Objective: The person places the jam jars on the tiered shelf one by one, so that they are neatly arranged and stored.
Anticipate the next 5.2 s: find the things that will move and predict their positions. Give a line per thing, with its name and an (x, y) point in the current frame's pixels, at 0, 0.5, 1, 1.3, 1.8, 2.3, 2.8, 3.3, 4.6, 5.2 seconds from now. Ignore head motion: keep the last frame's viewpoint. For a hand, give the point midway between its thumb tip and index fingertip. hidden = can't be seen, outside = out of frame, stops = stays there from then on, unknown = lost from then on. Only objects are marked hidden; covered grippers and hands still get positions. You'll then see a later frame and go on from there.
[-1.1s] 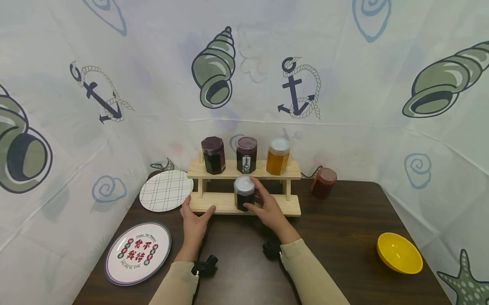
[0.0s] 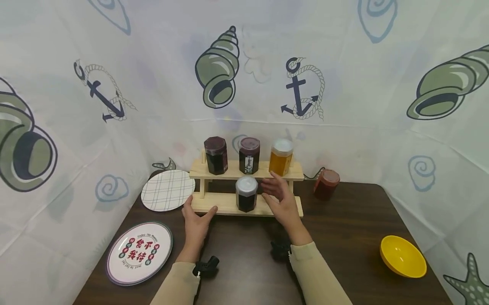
red jam jar: (326, 184) (326, 184) (326, 184) (326, 184) (326, 184) (327, 185) (328, 185) (327, 187) (333, 172) (304, 179)
right hand: (260, 184) (280, 172) (336, 161) (335, 169) (323, 181) (319, 182) (317, 182) (318, 184) (327, 167) (296, 174)

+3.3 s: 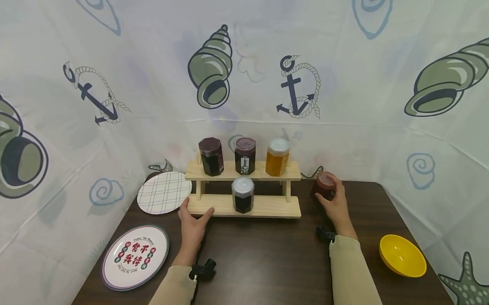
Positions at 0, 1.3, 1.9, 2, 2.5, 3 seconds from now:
red jam jar: (324, 186) (329, 172) (299, 180) (294, 182) (280, 189) (274, 195)
right hand: (315, 184) (323, 167) (292, 174) (287, 176) (271, 184) (265, 189)

